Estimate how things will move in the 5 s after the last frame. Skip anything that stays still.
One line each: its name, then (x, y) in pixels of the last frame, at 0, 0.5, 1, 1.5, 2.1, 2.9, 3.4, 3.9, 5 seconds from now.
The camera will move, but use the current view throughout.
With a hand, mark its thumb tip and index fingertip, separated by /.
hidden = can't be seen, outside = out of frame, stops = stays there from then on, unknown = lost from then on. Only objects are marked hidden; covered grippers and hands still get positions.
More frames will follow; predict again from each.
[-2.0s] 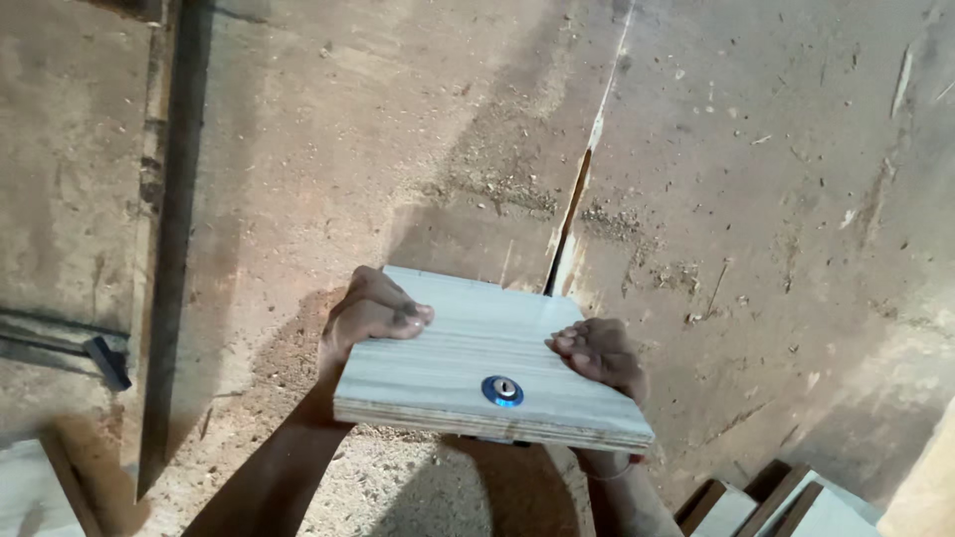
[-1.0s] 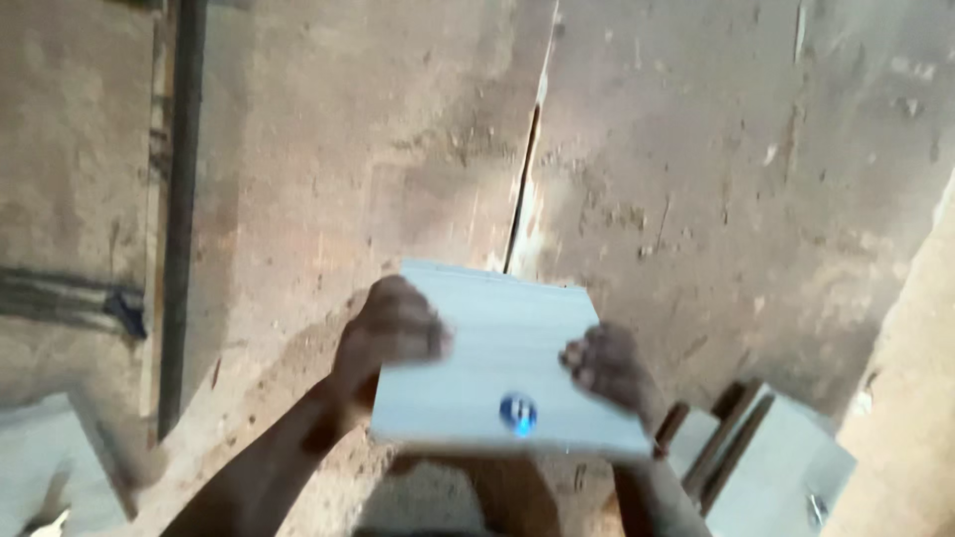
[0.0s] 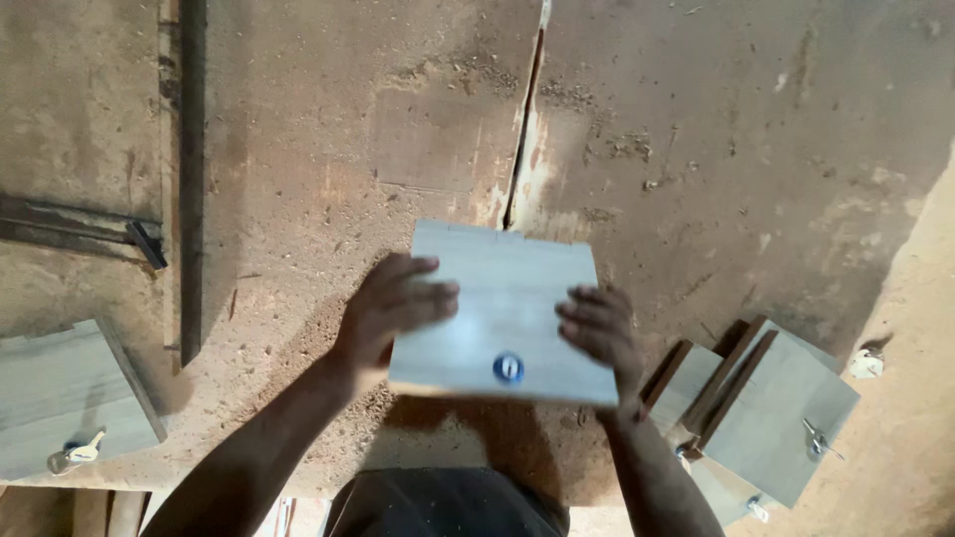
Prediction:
notched grey wooden panel with blue lock: (504, 313) (502, 231) (506, 207) (492, 203) (484, 207) (506, 213) (526, 270) (526, 279) (546, 213)
left hand: (454, 331)/(457, 312) (454, 231)/(457, 195) (456, 197)/(447, 180) (439, 198)/(428, 182) (435, 200)/(422, 186) (454, 216)/(438, 201) (480, 270)/(463, 259) (484, 269)/(479, 258) (506, 212)/(491, 188)
right hand: (547, 362)/(559, 333) (566, 245)/(566, 233) (574, 217)/(576, 207) (565, 211)/(564, 203) (552, 219)/(557, 206) (567, 236)/(575, 213) (601, 284)/(588, 266) (580, 306)/(579, 282) (652, 275)/(613, 217)

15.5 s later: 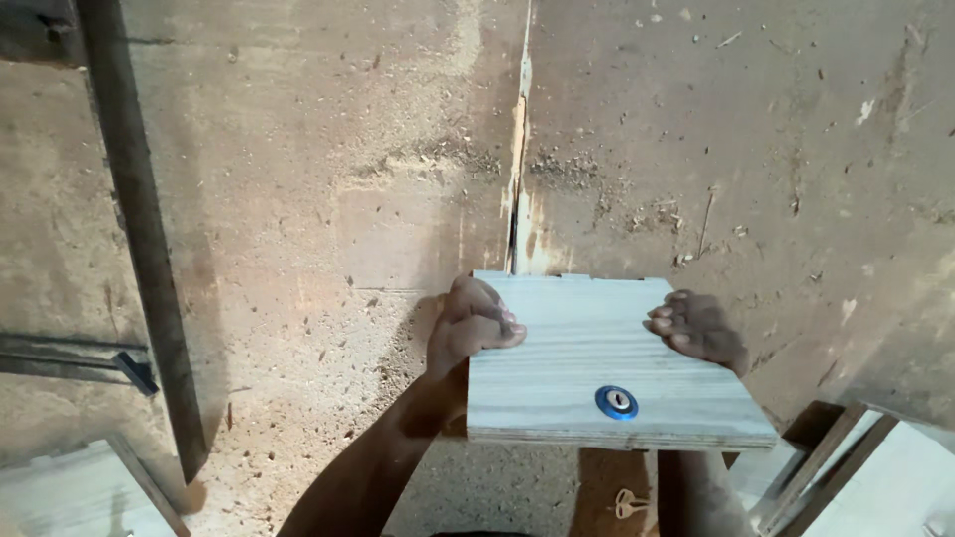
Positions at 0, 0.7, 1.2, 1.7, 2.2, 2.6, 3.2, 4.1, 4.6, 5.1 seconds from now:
notched grey wooden panel with blue lock: (600, 358) (570, 347) (566, 337) (560, 333) (587, 319) (617, 296) outside (547, 321) (549, 311) (540, 296)
left hand: (532, 357)/(518, 344) (508, 339)/(493, 332) (492, 333)/(480, 323) (494, 319)/(482, 305) (521, 299)/(511, 282) (543, 311)/(536, 284) outside (507, 345)/(489, 317) (501, 323)/(477, 292) (500, 298)/(470, 264)
right hand: (681, 346)/(681, 332) (665, 339)/(659, 323) (657, 348)/(647, 321) (652, 349)/(643, 318) (676, 326)/(663, 301) (689, 335)/(699, 289) outside (624, 335)/(622, 318) (641, 322)/(624, 288) (617, 307)/(613, 287)

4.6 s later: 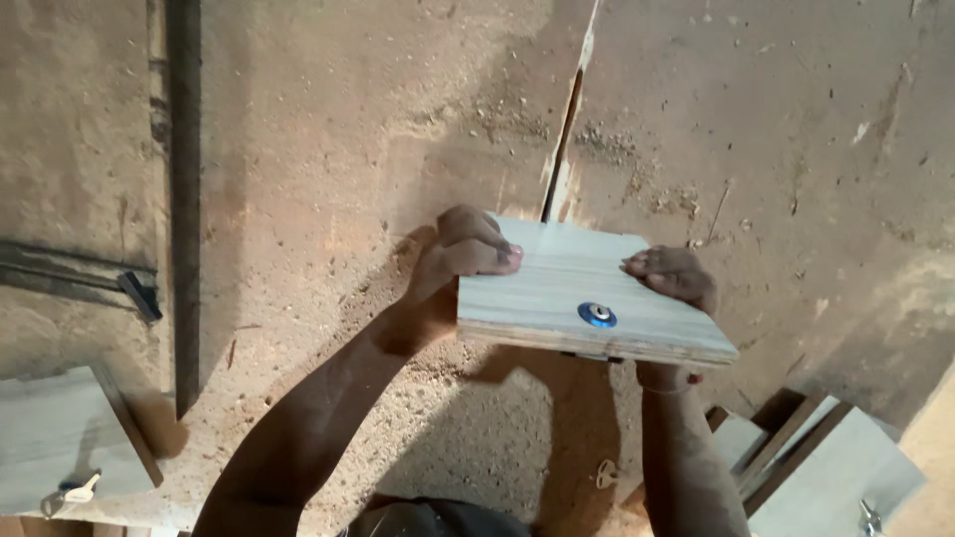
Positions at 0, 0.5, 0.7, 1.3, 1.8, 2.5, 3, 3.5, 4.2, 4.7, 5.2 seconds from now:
notched grey wooden panel with blue lock: (582, 291) (570, 274) (572, 276) (628, 290) outside outside outside outside outside outside outside
small bunch of metal keys: (606, 474) (606, 474) (606, 474) (606, 474) (606, 474) outside outside outside outside hidden hidden
left hand: (530, 298)/(513, 264) (531, 273)/(508, 233) (535, 266)/(512, 222) (572, 275)/(547, 218) outside outside outside outside outside outside outside
right hand: (676, 310)/(655, 276) (643, 294)/(638, 275) (642, 289)/(640, 271) (669, 287)/(687, 269) outside outside outside outside outside outside outside

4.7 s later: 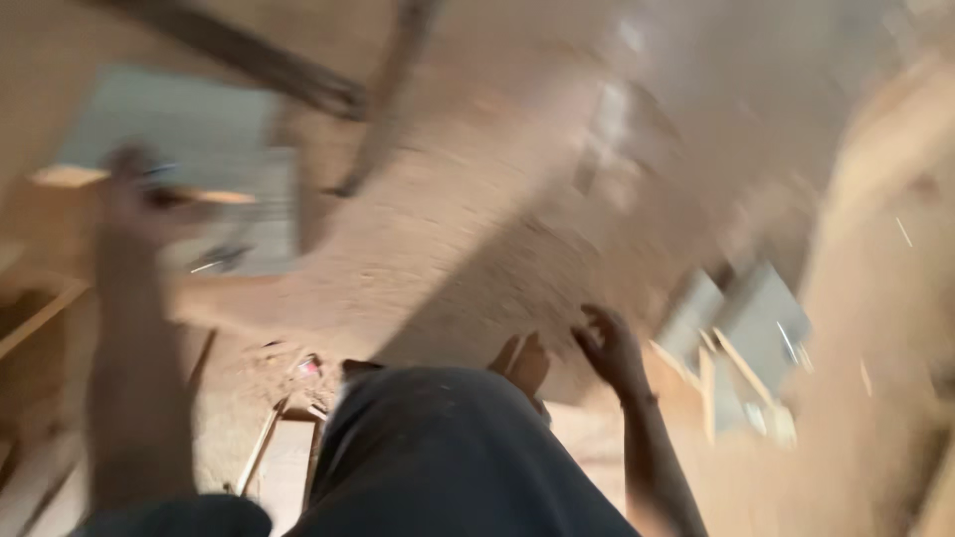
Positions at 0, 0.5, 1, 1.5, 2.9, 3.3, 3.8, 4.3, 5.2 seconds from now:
grey wooden panel with blue lock: (764, 321) (751, 307) (732, 312) (621, 280) (762, 214) (710, 206) (713, 151) (680, 130) (693, 51)
small bunch of metal keys: (791, 346) (791, 346) (768, 330) (658, 316) (725, 276) hidden hidden hidden hidden
left hand: (145, 106)/(156, 117) (293, 238)/(278, 218) (593, 371)/(612, 332) (587, 352)/(596, 342) (638, 318)/(649, 317) (590, 295)/(602, 290) (596, 201)/(605, 183) (570, 161)/(578, 149) (602, 113)/(594, 110)
right hand: (577, 326)/(590, 305) (746, 337)/(767, 352) (720, 352)/(712, 351) (612, 352)/(608, 343) (633, 326)/(626, 333) (642, 288)/(630, 285) (651, 235)/(656, 219) (638, 202)/(639, 191) (647, 148)/(647, 147)

